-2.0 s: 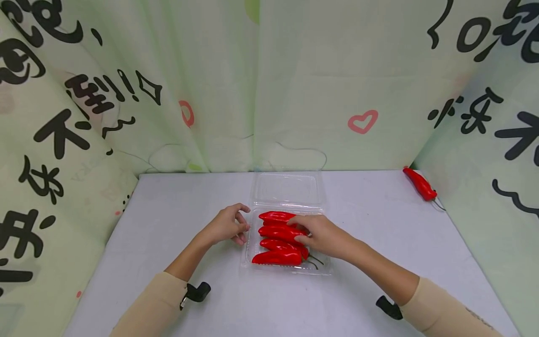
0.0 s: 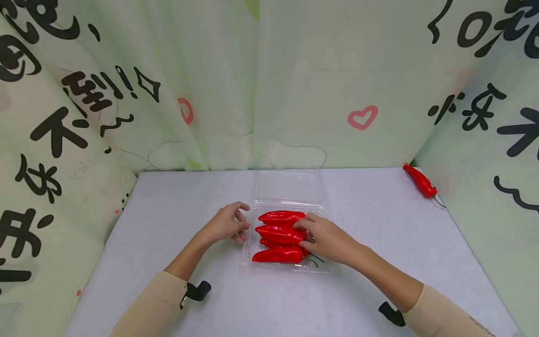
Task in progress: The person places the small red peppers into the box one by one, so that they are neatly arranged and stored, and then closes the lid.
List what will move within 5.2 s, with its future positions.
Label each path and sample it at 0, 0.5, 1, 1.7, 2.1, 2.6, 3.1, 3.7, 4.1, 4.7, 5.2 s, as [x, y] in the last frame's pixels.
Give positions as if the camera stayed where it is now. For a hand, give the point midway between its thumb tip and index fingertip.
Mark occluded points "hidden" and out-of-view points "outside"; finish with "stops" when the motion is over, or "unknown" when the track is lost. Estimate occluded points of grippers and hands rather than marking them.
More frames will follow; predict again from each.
red chili pepper: [421, 182] [421, 182] [421, 182] [421, 182] [421, 182] [420, 181] [417, 180] [416, 183] [417, 184] [416, 184] [403, 185]
right hand: [307, 237] [313, 231] [337, 214] [387, 191] [412, 181] [429, 186] [428, 186] [426, 190] [428, 191] [429, 190] [415, 190]

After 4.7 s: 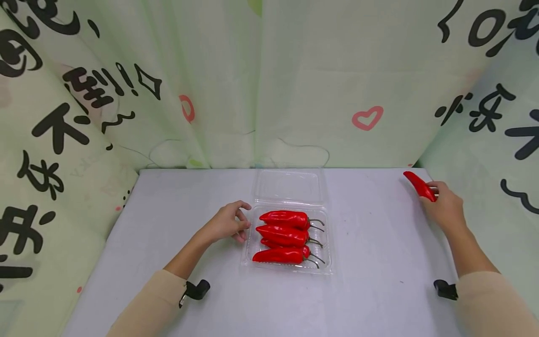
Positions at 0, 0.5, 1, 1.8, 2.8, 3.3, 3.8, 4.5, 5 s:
red chili pepper: [420, 186] [407, 187] [383, 191] [340, 204] [293, 228] [284, 235] [278, 242] [275, 243] [274, 244]
right hand: [433, 192] [419, 192] [396, 197] [356, 209] [310, 230] [300, 236] [295, 240] stops

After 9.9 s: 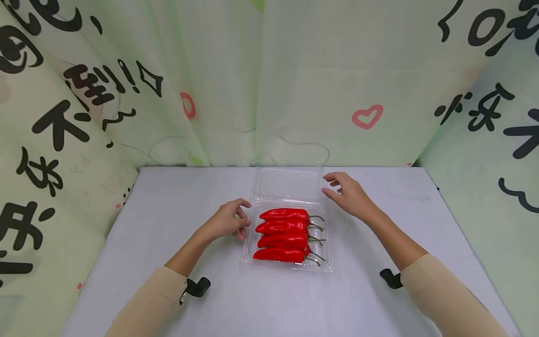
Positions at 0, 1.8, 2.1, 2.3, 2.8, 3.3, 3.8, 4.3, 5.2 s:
clear plastic clamshell box: [289, 226] [289, 226] [290, 225] [291, 223] [294, 218] [295, 215] stops
left hand: [263, 215] [264, 215] [265, 214] [265, 213] [267, 210] [268, 208] [268, 203] [266, 200] [261, 197]
right hand: [333, 184] [331, 171] unknown

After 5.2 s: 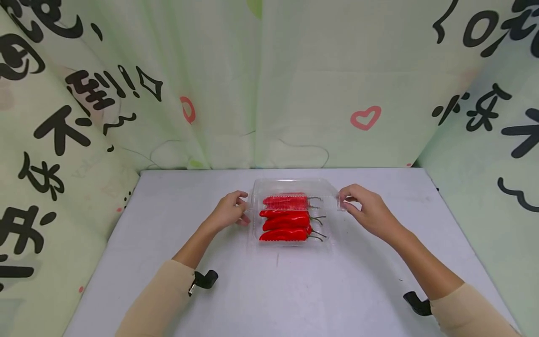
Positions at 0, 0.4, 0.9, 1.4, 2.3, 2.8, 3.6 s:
left hand: [260, 200] [258, 204] [262, 221] [262, 236] stops
right hand: [349, 203] [349, 216] [347, 227] [345, 230] [343, 241] stops

